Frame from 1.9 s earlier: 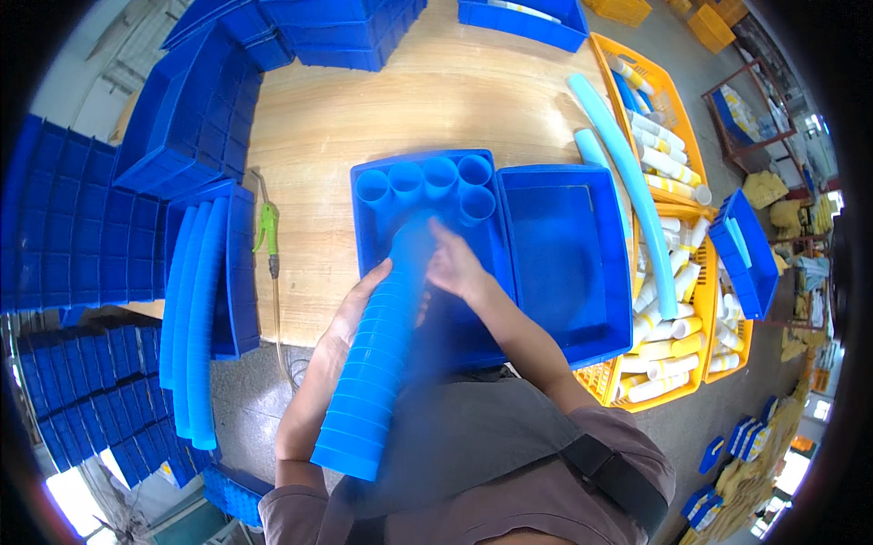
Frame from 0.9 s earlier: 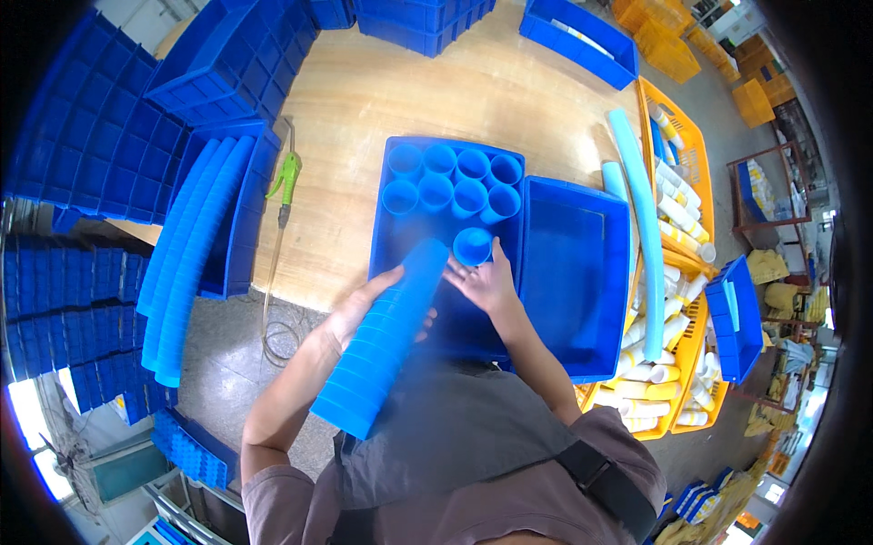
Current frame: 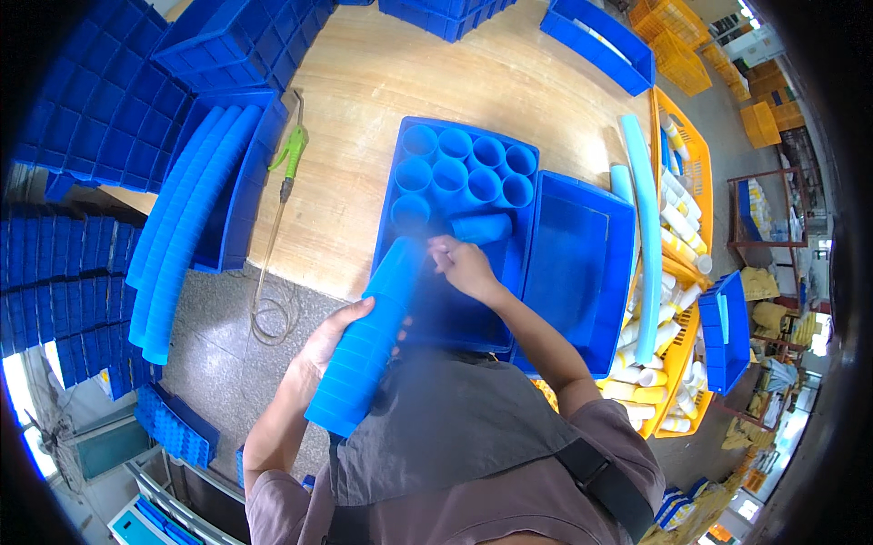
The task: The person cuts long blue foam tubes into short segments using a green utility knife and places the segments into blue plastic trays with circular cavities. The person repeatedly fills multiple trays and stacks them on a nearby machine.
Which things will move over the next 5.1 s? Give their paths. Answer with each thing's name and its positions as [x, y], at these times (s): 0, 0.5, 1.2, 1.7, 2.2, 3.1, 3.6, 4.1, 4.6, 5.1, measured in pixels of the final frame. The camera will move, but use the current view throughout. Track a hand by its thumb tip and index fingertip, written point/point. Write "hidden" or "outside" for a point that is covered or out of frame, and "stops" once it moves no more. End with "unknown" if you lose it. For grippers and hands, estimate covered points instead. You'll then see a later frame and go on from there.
stack of nested blue cups: [368, 338] [415, 296] [402, 314] [418, 330] [399, 331] [431, 332] [427, 306] [394, 310] [398, 289] hidden
left hand: [370, 297]/[398, 305] [423, 237]/[450, 256] [404, 273]/[428, 297] [422, 314]/[437, 323] [399, 305]/[417, 323] [435, 349]/[426, 308] [398, 311]/[402, 294] [376, 302]/[392, 280] [391, 280]/[394, 250] [181, 277]/[167, 249]
right hand: [434, 247]/[430, 246] [500, 241]/[504, 240] [471, 256]/[476, 252] [470, 268]/[456, 265] [467, 261]/[434, 271] [433, 344]/[429, 298] [484, 302]/[499, 269] [454, 310]/[454, 292] [445, 312]/[444, 286] [385, 301]/[389, 277]

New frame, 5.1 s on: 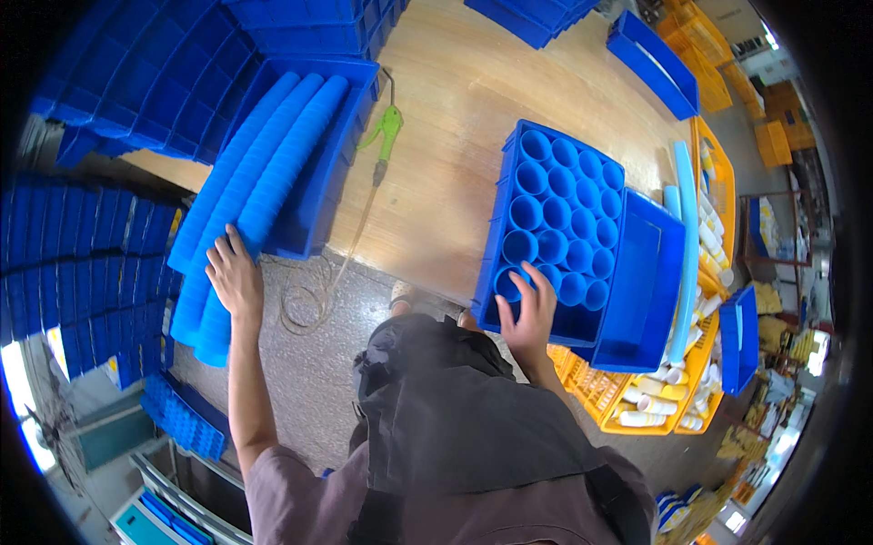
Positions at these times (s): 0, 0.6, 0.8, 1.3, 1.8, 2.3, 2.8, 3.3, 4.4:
long stack of nested blue cups: [259, 211] [283, 280] [322, 331] [415, 399] [403, 440] [371, 435] [350, 424] [355, 433] [564, 356]
left hand: [242, 261]/[227, 227] [206, 366]/[188, 367] [249, 343]/[219, 336] [548, 363]/[520, 347] [530, 375]/[494, 339] [495, 377]/[459, 345] [504, 370]/[478, 326] [465, 386]/[430, 343] [643, 263]/[649, 283]
right hand: [503, 298]/[516, 275] [454, 140]/[434, 148] [452, 196]/[420, 204] [569, 304]/[542, 297] [567, 324]/[570, 302] [545, 325]/[580, 298] [505, 347]/[520, 315] [513, 319]/[536, 277] [662, 249]/[643, 237]

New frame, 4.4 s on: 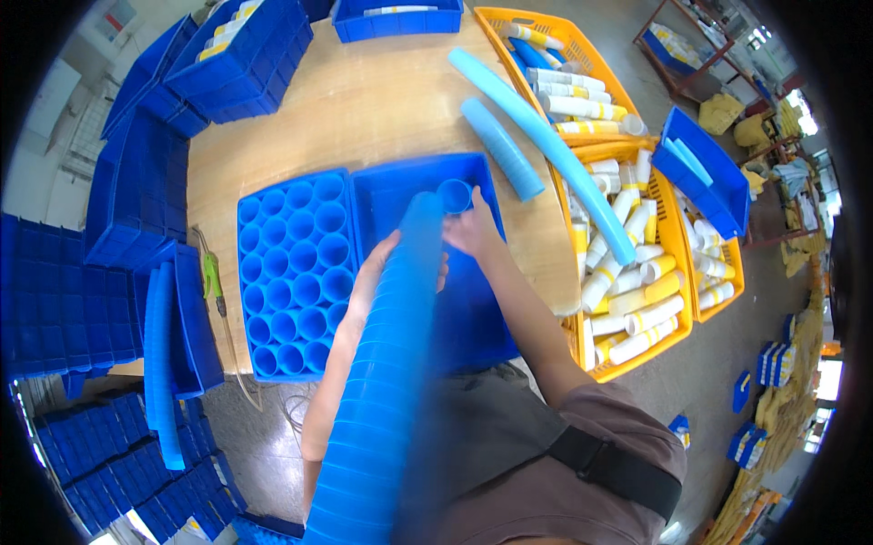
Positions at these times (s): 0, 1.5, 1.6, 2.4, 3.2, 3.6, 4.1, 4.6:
long stack of nested blue cups: [385, 375] [402, 382] [397, 381] [375, 404] [387, 394] [377, 403] [372, 406] [392, 366]
left hand: [393, 235]/[429, 244] [397, 267]/[434, 272] [393, 268]/[430, 273] [366, 297]/[402, 310] [390, 309]/[424, 323] [372, 318]/[404, 333] [364, 350]/[401, 368] [384, 308]/[415, 319]
right hand: [457, 183]/[428, 192] [440, 229]/[414, 248] [435, 230]/[411, 249] [403, 244]/[382, 266] [454, 248]/[426, 265] [431, 250]/[406, 271] [410, 288]/[414, 273] [418, 264]/[433, 260]

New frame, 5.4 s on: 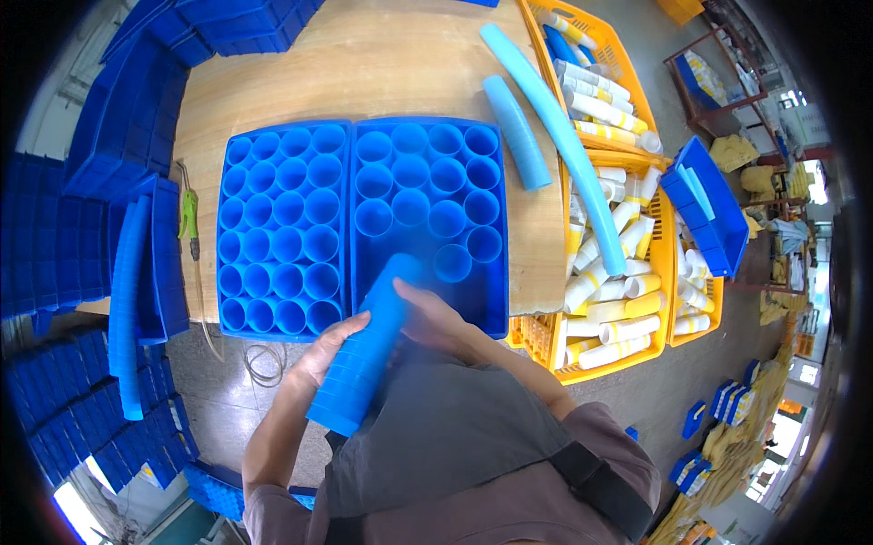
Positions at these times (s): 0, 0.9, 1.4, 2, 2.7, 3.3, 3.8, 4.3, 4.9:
long stack of nested blue cups: [366, 347] [367, 363] [374, 353] [355, 365] [350, 369] [373, 347] [368, 316] [400, 338] [373, 327]
left hand: [365, 312]/[392, 327] [369, 337]/[387, 350] [379, 327]/[396, 339] [361, 383]/[350, 352] [295, 375]/[333, 344] [328, 348]/[356, 320] [339, 318]/[360, 286] [360, 324]/[366, 310] [351, 310]/[365, 302]
right hand: [399, 278]/[375, 294] [485, 273]/[451, 275] [460, 268]/[434, 273] [387, 303]/[381, 306] [393, 300]/[391, 282] [426, 306]/[435, 270] [406, 318]/[424, 268] [476, 324]/[524, 287] [450, 322]/[493, 273]

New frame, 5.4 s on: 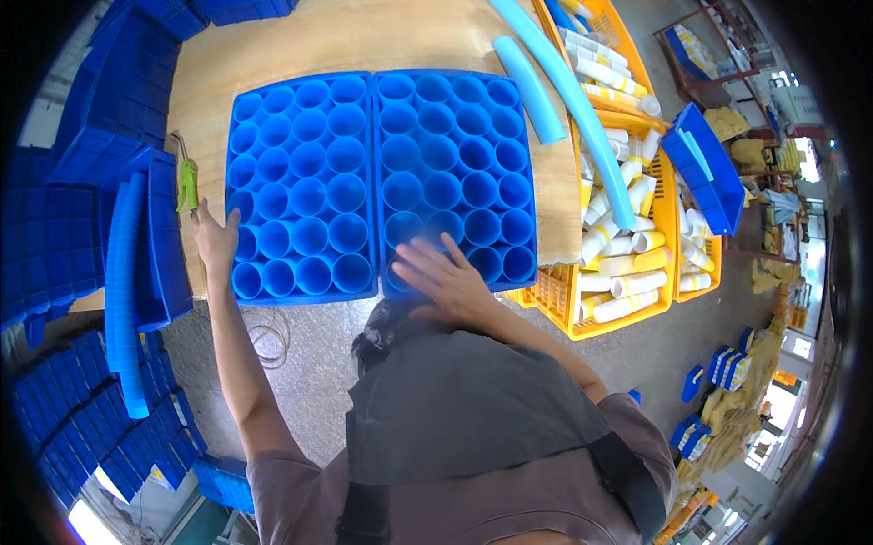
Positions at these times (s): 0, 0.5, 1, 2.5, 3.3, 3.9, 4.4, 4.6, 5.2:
blue plastic tray: [301, 188] [287, 224] [411, 161] [210, 502] [166, 500] [152, 489] hidden hidden hidden
blue plastic bin with cup stacks: [147, 243] [147, 243] [147, 243] [147, 243] [147, 243] [147, 243] [147, 243] [147, 243] [117, 265]
left hand: [230, 208]/[209, 198] [221, 260]/[225, 249] [328, 177]/[339, 179] [233, 527]/[234, 514] [174, 526]/[174, 515] [206, 485]/[212, 489] [183, 409]/[186, 410] [155, 378]/[159, 377] [123, 293]/[125, 285]
right hand: [417, 316]/[399, 268] [523, 184]/[537, 169] [498, 133]/[490, 125] [174, 490]/[187, 489] [143, 493]/[146, 486] [218, 456]/[223, 447] [157, 415]/[155, 413] [145, 372]/[154, 356] [128, 253]/[136, 238]

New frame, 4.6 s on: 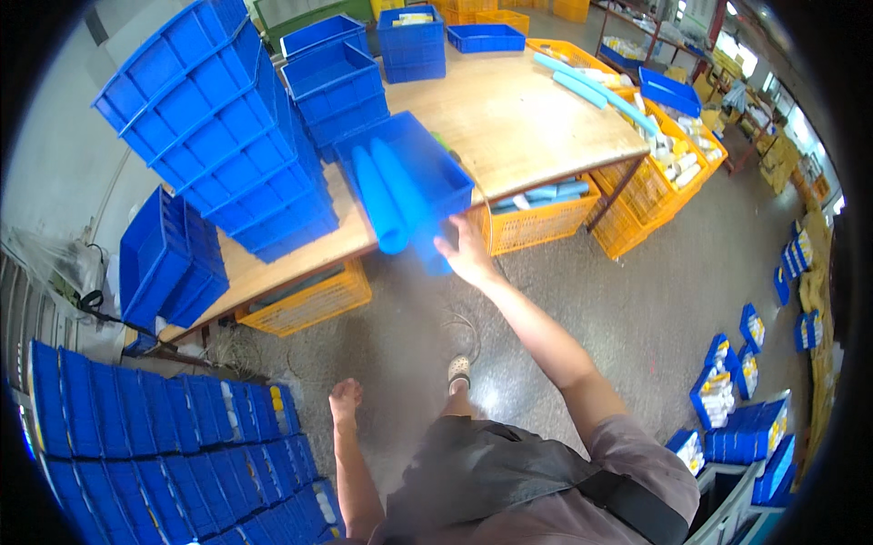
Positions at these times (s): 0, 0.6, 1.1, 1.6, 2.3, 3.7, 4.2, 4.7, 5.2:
long stack of nested blue cups: [412, 202] [412, 202] [412, 202] [412, 202] hidden [468, 108] [487, 138] [524, 116] [527, 107]
blue plastic bin with cup stacks: [405, 174] [404, 153] [404, 133] [466, 54] stops
empty blue plastic tray: [331, 79] [331, 79] [324, 81] [452, 65] [575, 137] [589, 123] stops
empty blue plastic tray: [341, 112] [341, 112] [341, 112] [331, 92] hidden [526, 134] stops
left hand: [350, 382]/[354, 384] [362, 222]/[356, 225] [357, 253]/[353, 251] [330, 134]/[317, 121] [484, 106]/[483, 94] [472, 120]/[454, 128] [489, 98]/[493, 115] [526, 85]/[529, 104] [515, 86]/[527, 100]
right hand: [436, 239]/[453, 219] [418, 147]/[420, 145] [347, 86]/[350, 83] [492, 80]/[501, 77] [605, 183]/[603, 181] [509, 81]/[511, 76] [490, 107]/[486, 115] [514, 94]/[508, 104] [524, 99]/[509, 105]

